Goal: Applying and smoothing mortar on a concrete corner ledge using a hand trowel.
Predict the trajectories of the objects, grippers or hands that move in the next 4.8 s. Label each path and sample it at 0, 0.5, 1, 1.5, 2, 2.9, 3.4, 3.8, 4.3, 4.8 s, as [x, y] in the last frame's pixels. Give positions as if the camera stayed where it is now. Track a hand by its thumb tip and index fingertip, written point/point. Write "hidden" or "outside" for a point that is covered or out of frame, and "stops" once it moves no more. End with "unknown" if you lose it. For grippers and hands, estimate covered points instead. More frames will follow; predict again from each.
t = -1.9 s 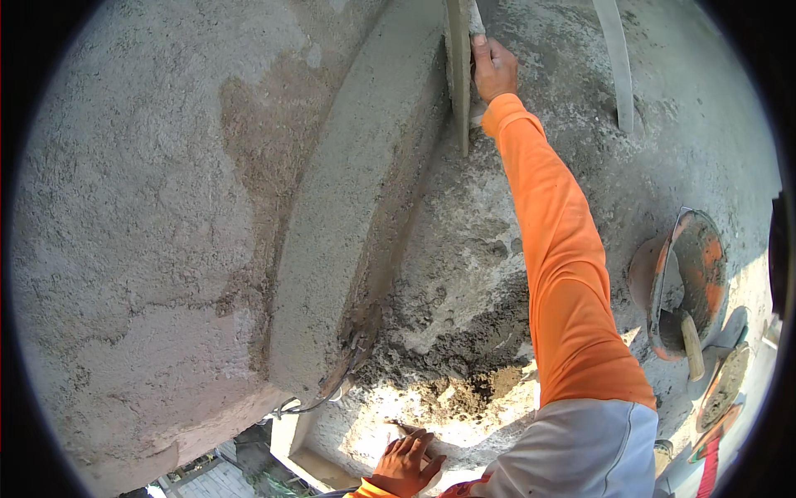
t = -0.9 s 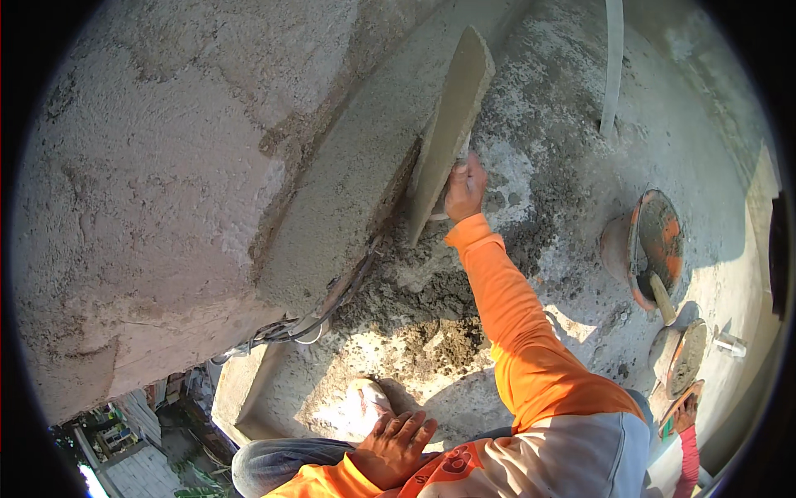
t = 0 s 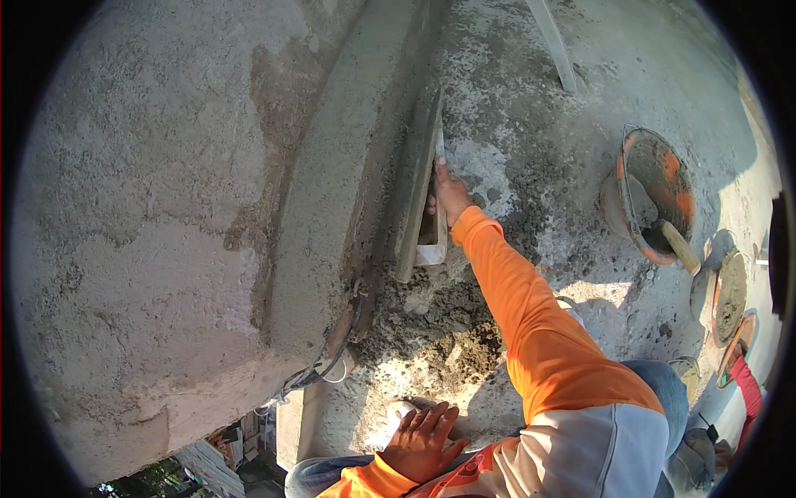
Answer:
long rectangular plastering float: [422, 184] [405, 191] [472, 178] [474, 208] [439, 177] [412, 247] [438, 156] [397, 112] [419, 255] [462, 287]
left hand: [464, 442]/[454, 409] [462, 446]/[451, 412] [468, 444]/[458, 410] [467, 438]/[455, 408] [475, 441]/[462, 411] [487, 450]/[476, 419] [475, 439]/[465, 405] [474, 423]/[463, 392] [223, 424]/[205, 375] outside
right hand: [441, 159]/[429, 183] [427, 161]/[412, 182] [481, 159]/[458, 162] [469, 196]/[457, 198] [449, 184]/[438, 175] [395, 306]/[398, 274] [447, 129]/[455, 139] [413, 91]/[426, 93] [435, 219]/[443, 215] [485, 260]/[473, 271]

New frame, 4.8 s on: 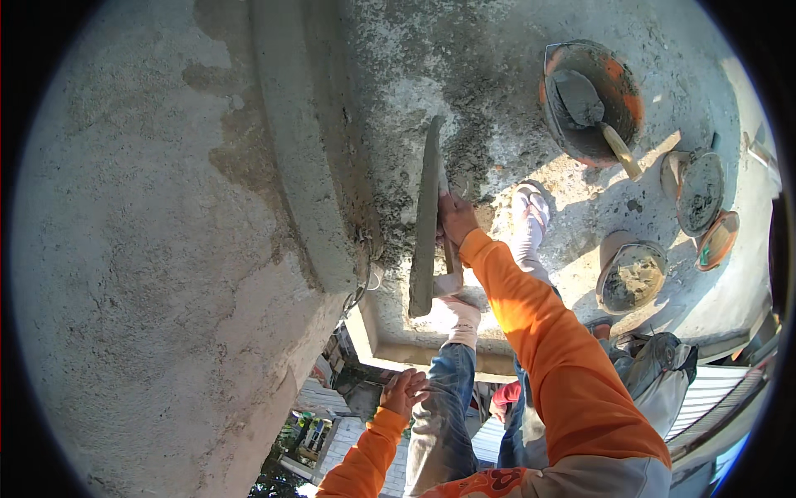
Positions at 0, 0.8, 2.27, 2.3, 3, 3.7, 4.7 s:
long rectangular plastering float: [428, 214] [458, 241] [396, 309] [398, 308] [414, 285] [361, 178] [342, 55]
wooden-handled metal trowel: [601, 124] [599, 128] [448, 233] [460, 210] [579, 122] stops
left hand: [403, 371]/[412, 369] [426, 260]/[453, 245] [366, 317]/[375, 325] [365, 324]/[376, 330] [405, 334]/[438, 317] unknown
right hand: [438, 193]/[435, 197] [605, 149]/[617, 138] [488, 269]/[473, 236] [493, 250]/[482, 220] [577, 142]/[570, 149] [376, 153]/[394, 163] [352, 28]/[353, 55]

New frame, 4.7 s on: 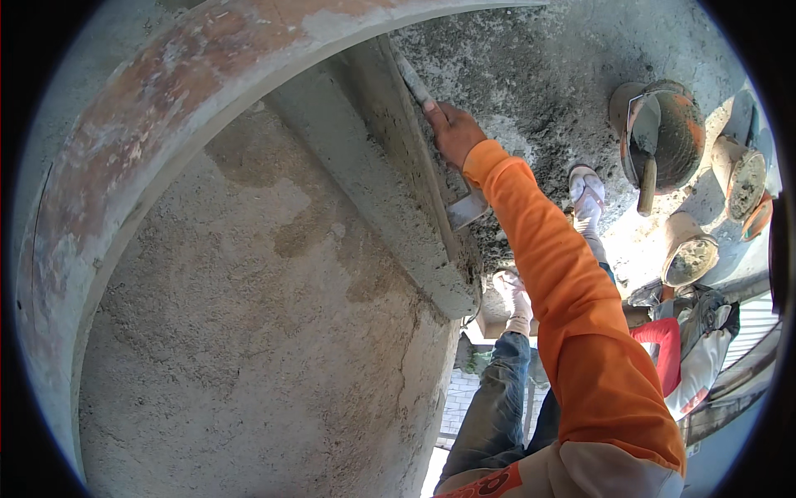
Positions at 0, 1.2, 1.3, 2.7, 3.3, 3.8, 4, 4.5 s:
long rectangular plastering float: [420, 139] [428, 149] [429, 138] [417, 181] [375, 144] [413, 179] [418, 206] [373, 136]
right hand: [423, 110]/[426, 127] [425, 112]/[431, 123] [425, 103]/[434, 115] [410, 160]/[426, 171] [400, 149]/[414, 163] [418, 160]/[429, 181] [423, 176]/[435, 193] [396, 136]/[407, 152]

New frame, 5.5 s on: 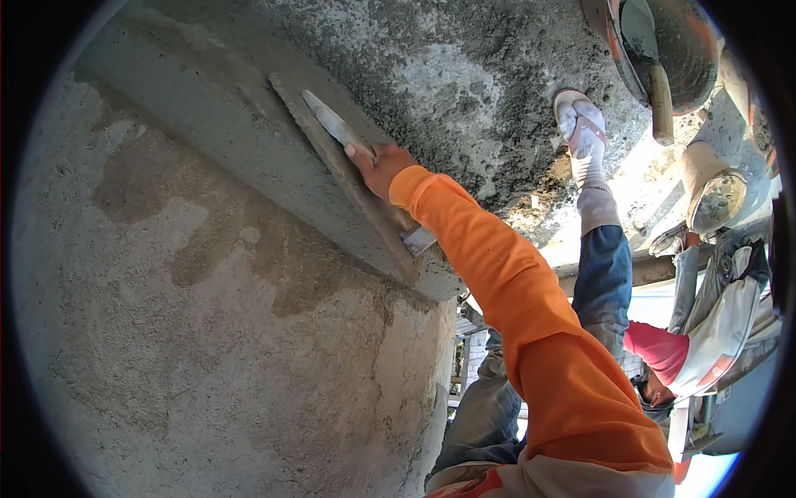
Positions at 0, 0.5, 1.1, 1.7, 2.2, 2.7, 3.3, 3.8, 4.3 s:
long rectangular plastering float: [346, 172] [386, 201] [418, 248] [340, 171] [347, 169] [344, 170] [360, 178] [445, 222] [441, 180]
right hand: [360, 166]/[385, 178] [384, 177]/[409, 193] [415, 225]/[440, 230] [356, 159]/[383, 174] [364, 158]/[387, 169] [357, 153]/[381, 165] [363, 151]/[389, 174] [446, 200]/[460, 215] [446, 163]/[458, 172]

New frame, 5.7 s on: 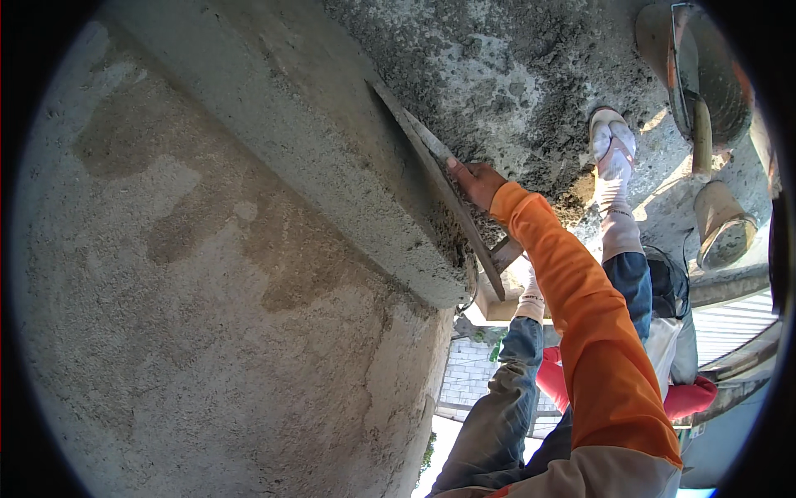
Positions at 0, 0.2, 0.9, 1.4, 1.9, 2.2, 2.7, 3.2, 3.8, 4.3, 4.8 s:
long rectangular plastering float: [442, 187] [426, 185] [427, 205] [406, 182] [407, 179] [458, 228] [404, 184] [388, 168] [359, 147] [420, 226] [483, 235]
right hand: [449, 160]/[457, 180] [432, 159]/[448, 184] [428, 175]/[454, 200] [408, 140]/[430, 179] [406, 137]/[437, 186] [454, 183]/[473, 213] [404, 147]/[431, 171] [403, 144]/[413, 177] [374, 118]/[396, 157] [423, 194]/[439, 208] [490, 203]/[486, 227]

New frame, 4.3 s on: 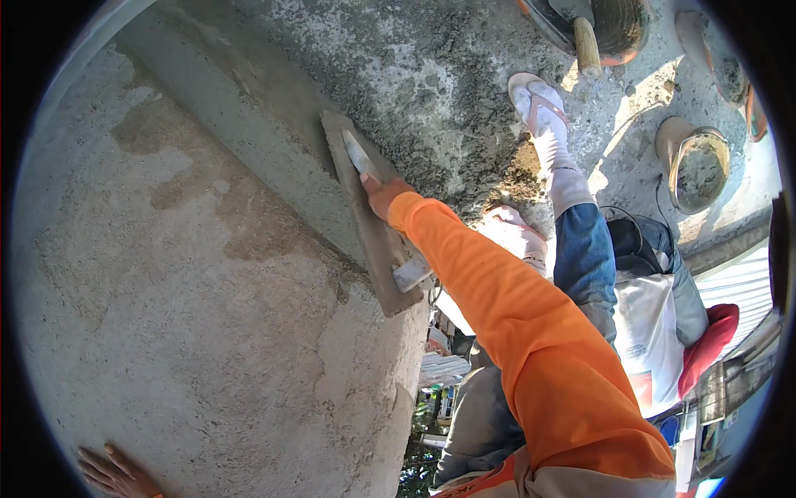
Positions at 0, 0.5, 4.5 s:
long rectangular plastering float: [368, 209] [428, 212] [491, 200]
right hand: [362, 177]/[386, 195] [424, 179]/[431, 206] [496, 187]/[498, 196]

